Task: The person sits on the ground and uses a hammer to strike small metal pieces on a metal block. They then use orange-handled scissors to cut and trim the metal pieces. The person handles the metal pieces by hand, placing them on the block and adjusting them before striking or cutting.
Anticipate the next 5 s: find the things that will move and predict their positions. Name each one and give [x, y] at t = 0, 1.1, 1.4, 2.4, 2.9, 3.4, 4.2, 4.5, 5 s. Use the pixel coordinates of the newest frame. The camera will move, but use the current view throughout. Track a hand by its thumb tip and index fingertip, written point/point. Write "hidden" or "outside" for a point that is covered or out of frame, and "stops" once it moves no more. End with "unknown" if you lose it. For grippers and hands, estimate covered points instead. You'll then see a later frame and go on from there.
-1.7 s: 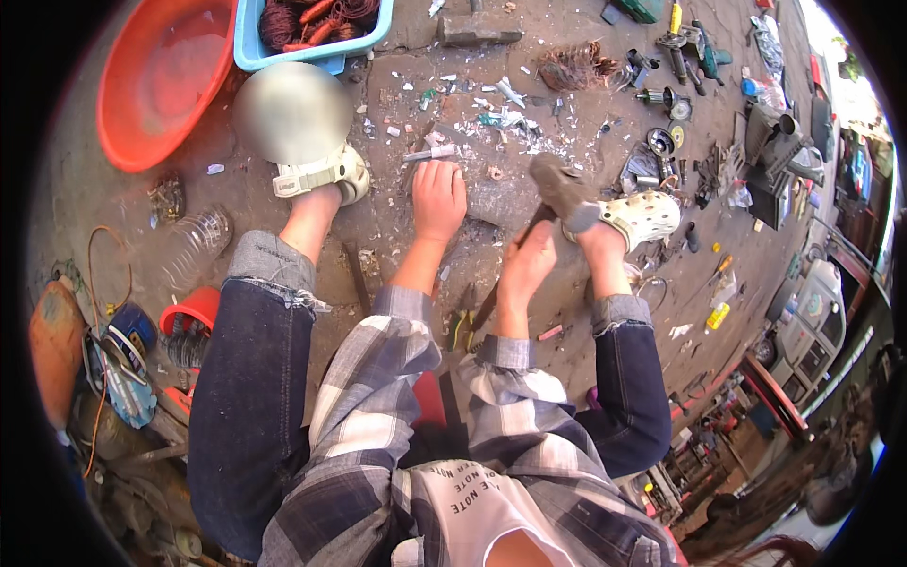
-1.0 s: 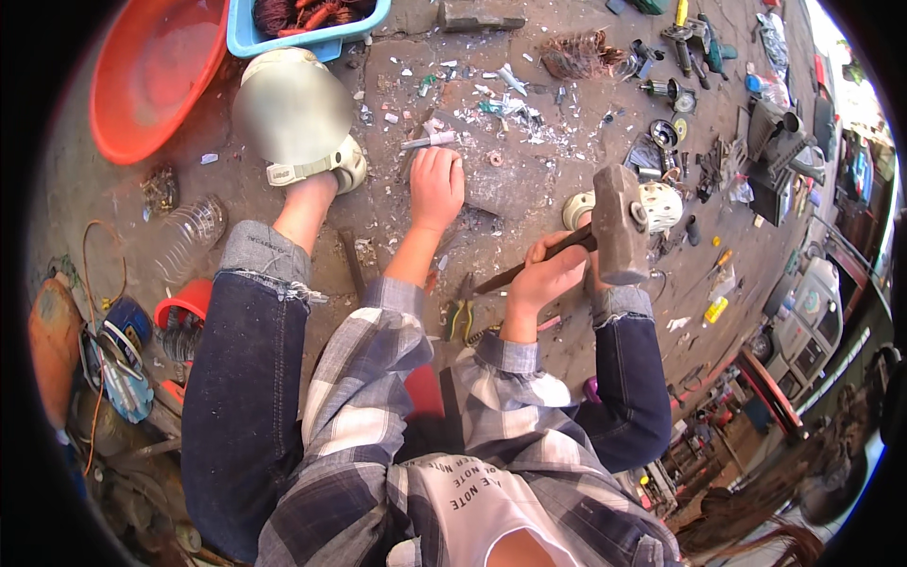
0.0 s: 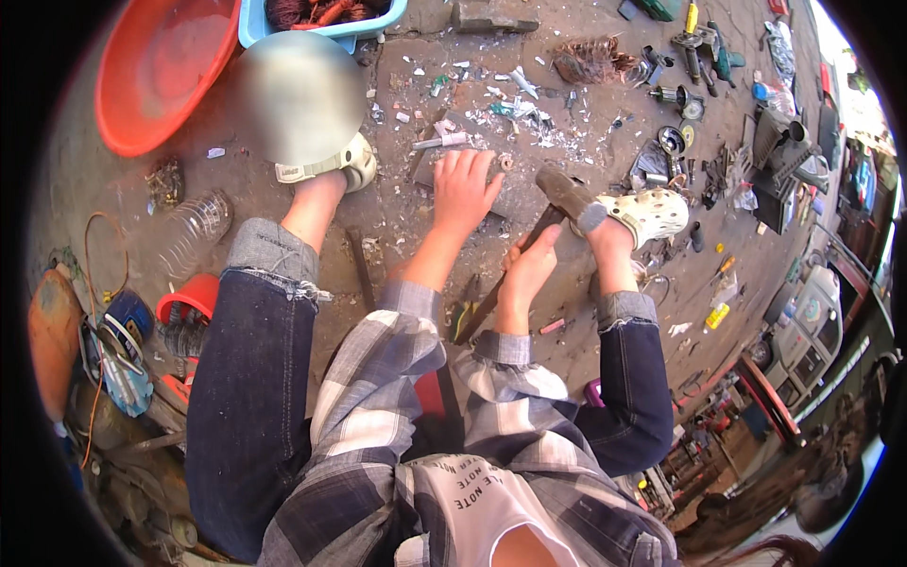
wooden-handled hammer: [553, 217] [526, 198] [551, 236] [516, 261] [532, 318] [559, 428] stops
small round copper metal piece: [505, 162] [500, 168] [500, 168] [498, 168] [526, 218] [535, 325] [404, 249] [377, 243] [395, 246]
orange-handled scissors: hidden hidden hidden [420, 271] [420, 271] [420, 271] [428, 256] [429, 262] [479, 314]
left hand: [496, 175]/[489, 158] [459, 166]/[456, 166] [462, 165]/[458, 163] [499, 178]/[494, 156] [517, 205]/[519, 200] [524, 323]/[525, 311] [401, 258]/[398, 237] [378, 242]/[365, 220] [385, 253]/[387, 226]
right hand: [557, 226]/[521, 244] [531, 210]/[506, 233] [542, 239]/[520, 247] [498, 266]/[508, 275] [542, 238]/[546, 220] [544, 325]/[538, 308] [393, 268]/[414, 269] [397, 271]/[423, 275] [457, 286]/[435, 294]

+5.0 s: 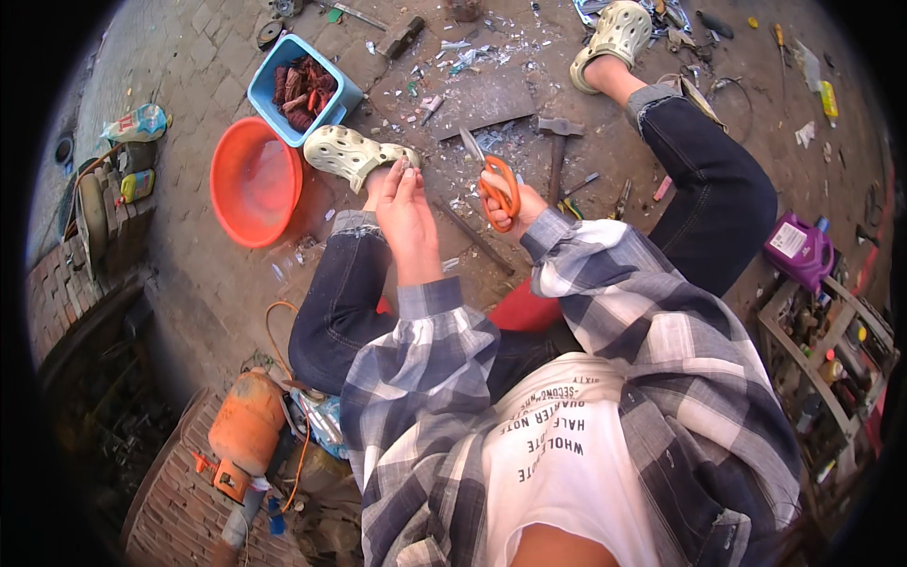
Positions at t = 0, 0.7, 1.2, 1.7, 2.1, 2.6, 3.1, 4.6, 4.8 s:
small round copper metal piece: [407, 163] [406, 35] [425, 51] [426, 51] [425, 55] [442, 49] [429, 62] [414, 65] [404, 74]
orange-handled scissors: [489, 170] [504, 37] [508, 64] [499, 81] [485, 89] [495, 77] [504, 63] [506, 78] [502, 76]
left hand: [404, 169]/[402, 159] [392, 45]/[396, 32] [424, 55]/[424, 44] [415, 57]/[417, 50] [416, 63]/[413, 54] [429, 59]/[426, 47] [429, 65]/[425, 53] [412, 75]/[405, 60] [404, 85]/[399, 68]
right hand: [484, 171]/[483, 190] [492, 130]/[519, 39] [496, 126]/[522, 74] [482, 115]/[507, 85] [467, 124]/[494, 105] [475, 104]/[500, 102] [495, 104]/[522, 64] [502, 128]/[523, 82] [505, 128]/[525, 81]

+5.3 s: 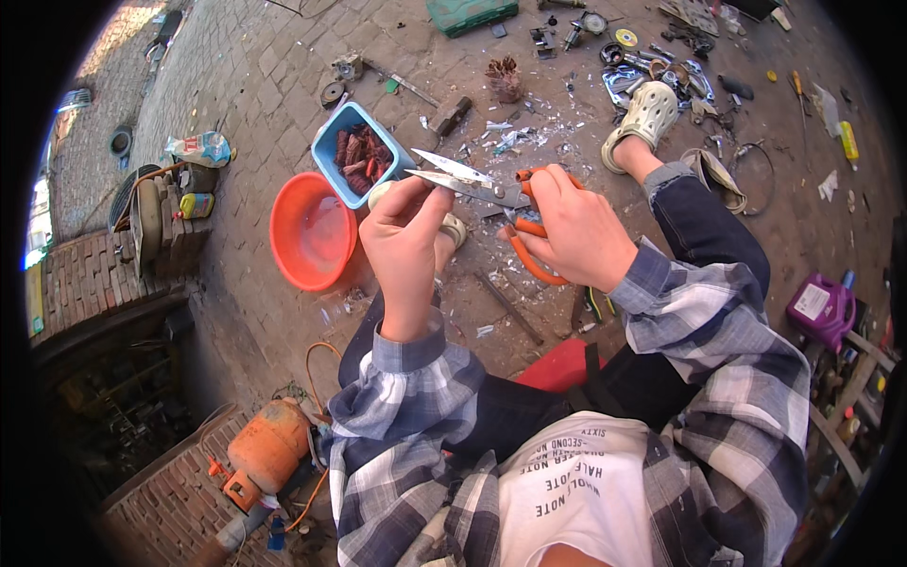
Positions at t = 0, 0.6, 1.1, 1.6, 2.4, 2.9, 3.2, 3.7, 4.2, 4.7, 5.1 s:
small round copper metal piece: [442, 180] [446, 182] [451, 185] [466, 180] [451, 185] [449, 183] [447, 184] [452, 186] [450, 189] [452, 179] [457, 177]
orange-handled scissors: [509, 198] [510, 201] [510, 200] [524, 173] [511, 194] [512, 197] [505, 209] [505, 208] [504, 199] [501, 211] [536, 167]
left hand: [442, 191]/[439, 180] [447, 191]/[445, 178] [446, 197]/[438, 195] [465, 193]/[460, 187] [449, 195]/[441, 176] [452, 198]/[437, 193] [454, 196]/[438, 197] [458, 196]/[441, 193] [448, 198]/[437, 195] [456, 191]/[444, 189] [451, 184]/[446, 175]
right hand: [517, 228]/[537, 193] [513, 236]/[532, 192] [514, 235]/[532, 192] [519, 198]/[547, 186] [523, 231]/[536, 179] [515, 235]/[534, 184] [505, 248]/[525, 202] [507, 249]/[526, 206] [510, 238]/[528, 195] [499, 244]/[523, 218] [519, 194]/[539, 200]

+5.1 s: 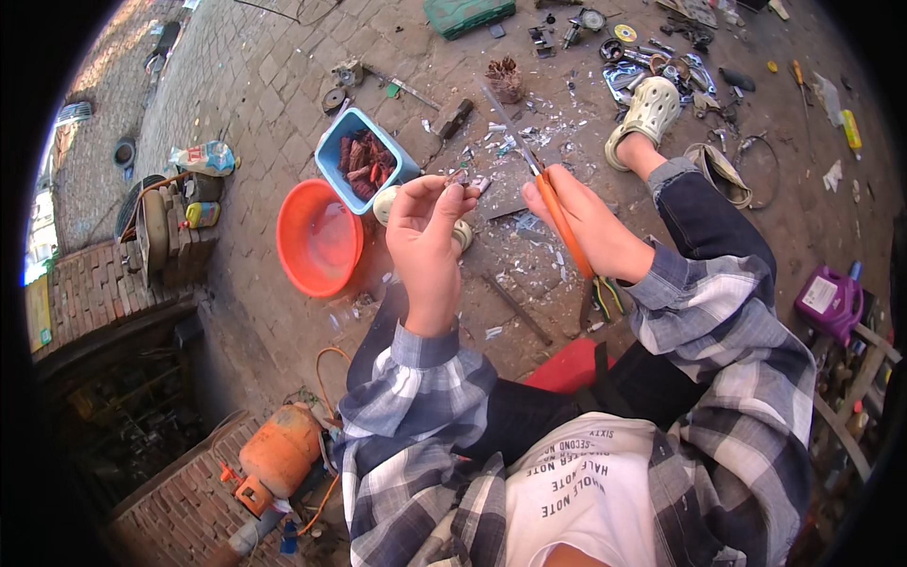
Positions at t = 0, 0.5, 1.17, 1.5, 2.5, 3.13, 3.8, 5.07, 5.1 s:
orange-handled scissors: [537, 169] [513, 194] [515, 196] [513, 199] [534, 178] [514, 198] [514, 203] [509, 220] [509, 220]
right hand: [521, 197]/[542, 202] [518, 235]/[531, 181] [522, 234]/[538, 183] [519, 237]/[539, 187] [522, 206]/[551, 196] [511, 244]/[533, 189] [506, 242]/[531, 197] [503, 251]/[533, 226] [503, 253]/[533, 231]

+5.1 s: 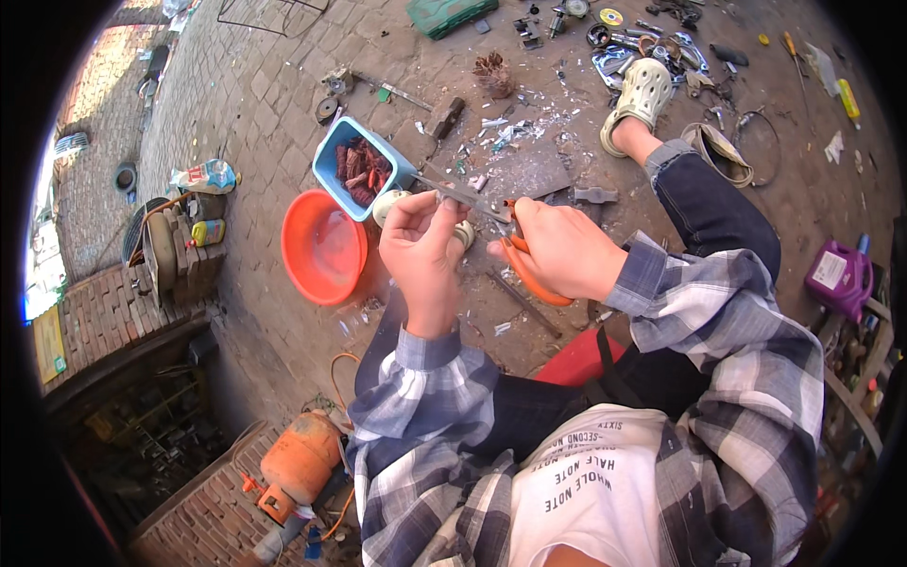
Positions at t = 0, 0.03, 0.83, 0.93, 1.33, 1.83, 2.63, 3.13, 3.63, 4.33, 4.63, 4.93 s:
orange-handled scissors: [503, 217] [503, 217] [504, 196] [505, 196] [508, 207] [509, 214] [503, 203] [502, 207] [499, 208] [493, 201] [495, 196] [497, 208]
left hand: [449, 202]/[438, 197] [448, 201]/[438, 195] [431, 205]/[437, 188] [433, 206]/[440, 189] [447, 208]/[448, 192] [447, 209]/[445, 195] [445, 201]/[442, 184] [441, 200]/[440, 184] [443, 201]/[440, 182] [434, 200]/[432, 179] [430, 201]/[427, 184] [433, 198]/[427, 187]
right hand: [499, 249]/[528, 221] [499, 251]/[528, 226] [506, 230]/[528, 175] [506, 231]/[529, 177] [503, 256]/[529, 195] [504, 250]/[533, 212] [498, 239]/[525, 198] [493, 251]/[526, 206] [487, 258]/[520, 206] [493, 236]/[520, 195] [495, 232]/[520, 193] [493, 242]/[513, 202]

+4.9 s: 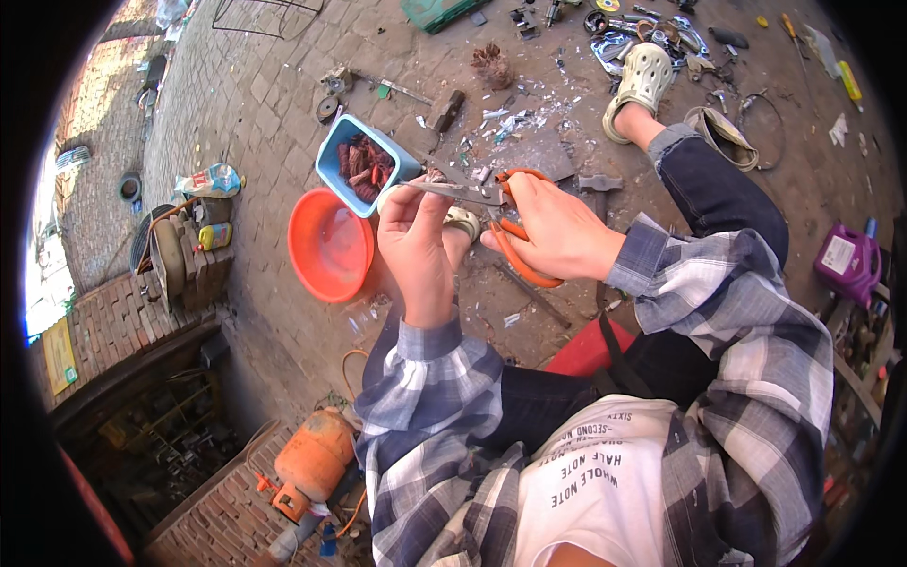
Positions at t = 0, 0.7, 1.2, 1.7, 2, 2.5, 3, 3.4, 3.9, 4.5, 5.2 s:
orange-handled scissors: [499, 198] [501, 185] [508, 166] [500, 181] [493, 196] [499, 185] [496, 188] [491, 191] [492, 187] [493, 190] [491, 197]
right hand: [495, 232]/[515, 192] [498, 221]/[517, 175] [495, 194]/[529, 172] [489, 211]/[517, 186] [491, 235]/[511, 188] [501, 225]/[521, 174] [500, 227]/[518, 180] [489, 228]/[519, 194] [494, 229]/[513, 177] [497, 228]/[515, 179] [495, 237]/[517, 189]

